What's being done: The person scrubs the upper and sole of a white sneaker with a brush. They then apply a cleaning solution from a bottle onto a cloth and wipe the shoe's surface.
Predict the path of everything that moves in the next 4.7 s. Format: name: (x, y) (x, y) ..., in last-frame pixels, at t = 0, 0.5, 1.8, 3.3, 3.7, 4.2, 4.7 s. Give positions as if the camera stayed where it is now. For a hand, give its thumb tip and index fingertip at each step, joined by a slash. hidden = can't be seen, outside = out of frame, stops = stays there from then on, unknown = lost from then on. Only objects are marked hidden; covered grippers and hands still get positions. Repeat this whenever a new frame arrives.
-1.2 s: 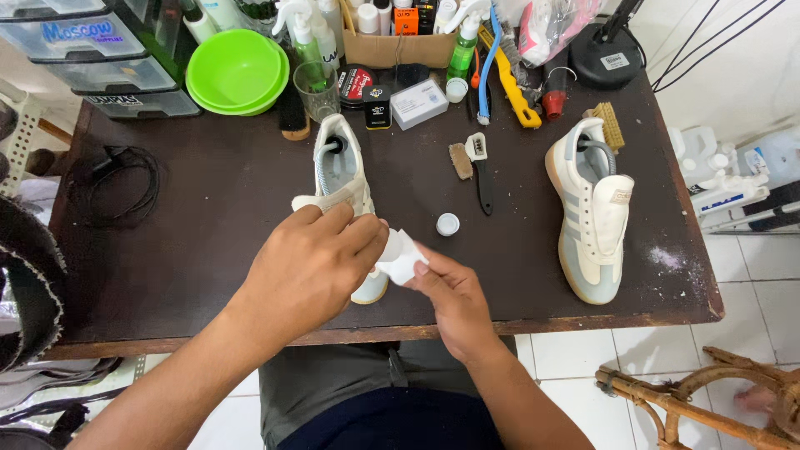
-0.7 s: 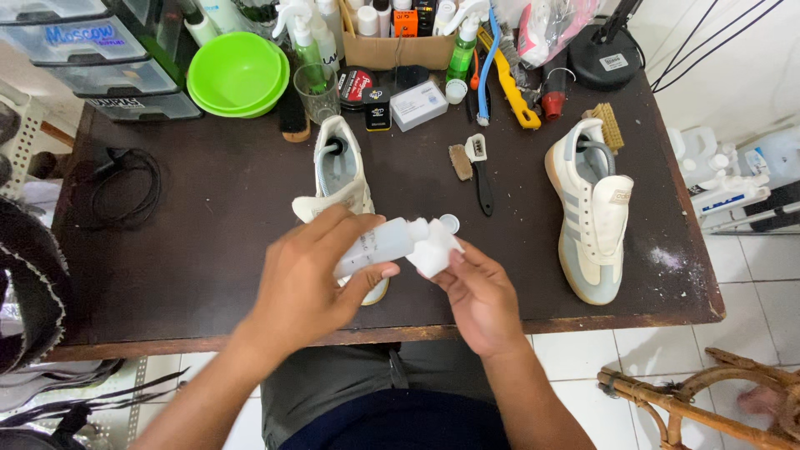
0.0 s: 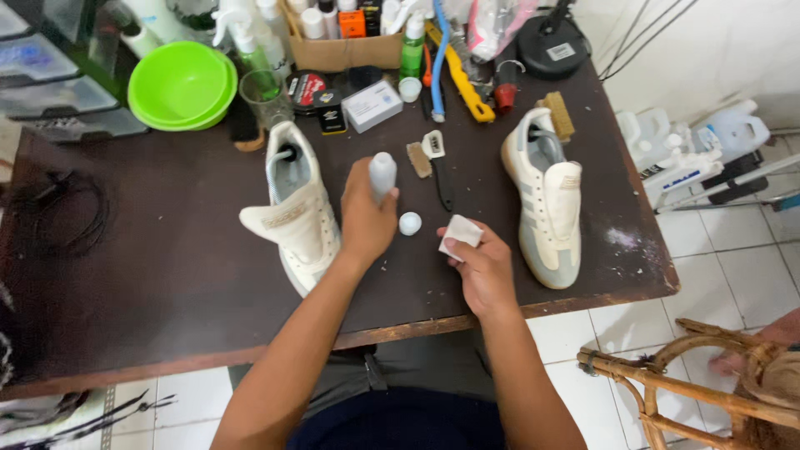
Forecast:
small translucent plastic bottle: (382, 176) (377, 186) (407, 205) (408, 287) (401, 263) (392, 263) (380, 242)
small white bottle cap: (410, 224) (410, 224) (420, 190) (425, 278) (422, 253) (413, 255) (397, 229)
small white cloth pad: (460, 236) (462, 234) (439, 162) (461, 265) (441, 244) (433, 237) (417, 224)
left hand: (394, 190)/(374, 159) (425, 244)/(398, 212) (425, 222)/(406, 188) (405, 285)/(434, 271) (412, 275)/(419, 249) (403, 277)/(406, 255) (393, 256)/(383, 218)
right hand: (445, 244)/(454, 222) (446, 245)/(452, 222) (416, 202)/(424, 136) (427, 272)/(416, 279) (424, 301)/(398, 233) (415, 283)/(395, 234) (386, 241)/(389, 226)

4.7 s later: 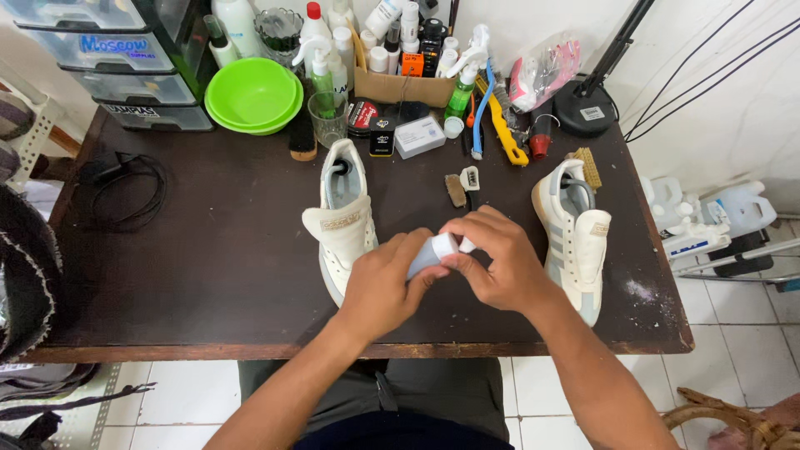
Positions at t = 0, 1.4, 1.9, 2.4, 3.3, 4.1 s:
small translucent plastic bottle: (426, 256) (401, 46) (397, 56) stops
small white bottle cap: (445, 246) (411, 26) (401, 41) stops
small white cloth pad: (468, 244) hidden hidden (448, 212) (473, 203) (409, 245)
white sneaker with grey stripes: (346, 222) (339, 226) (338, 229) (340, 254) (395, 224) (371, 222)
left hand: (437, 271)/(432, 235) (308, 231)/(320, 223) (344, 223)/(336, 226) (351, 187)/(341, 214) (365, 260)/(367, 240) (383, 248)/(383, 253)
right hand: (438, 254)/(440, 243) (400, 45)/(402, 16) (396, 52)/(403, 10) (441, 220)/(436, 198) (484, 192)/(460, 176) (405, 234)/(399, 225)

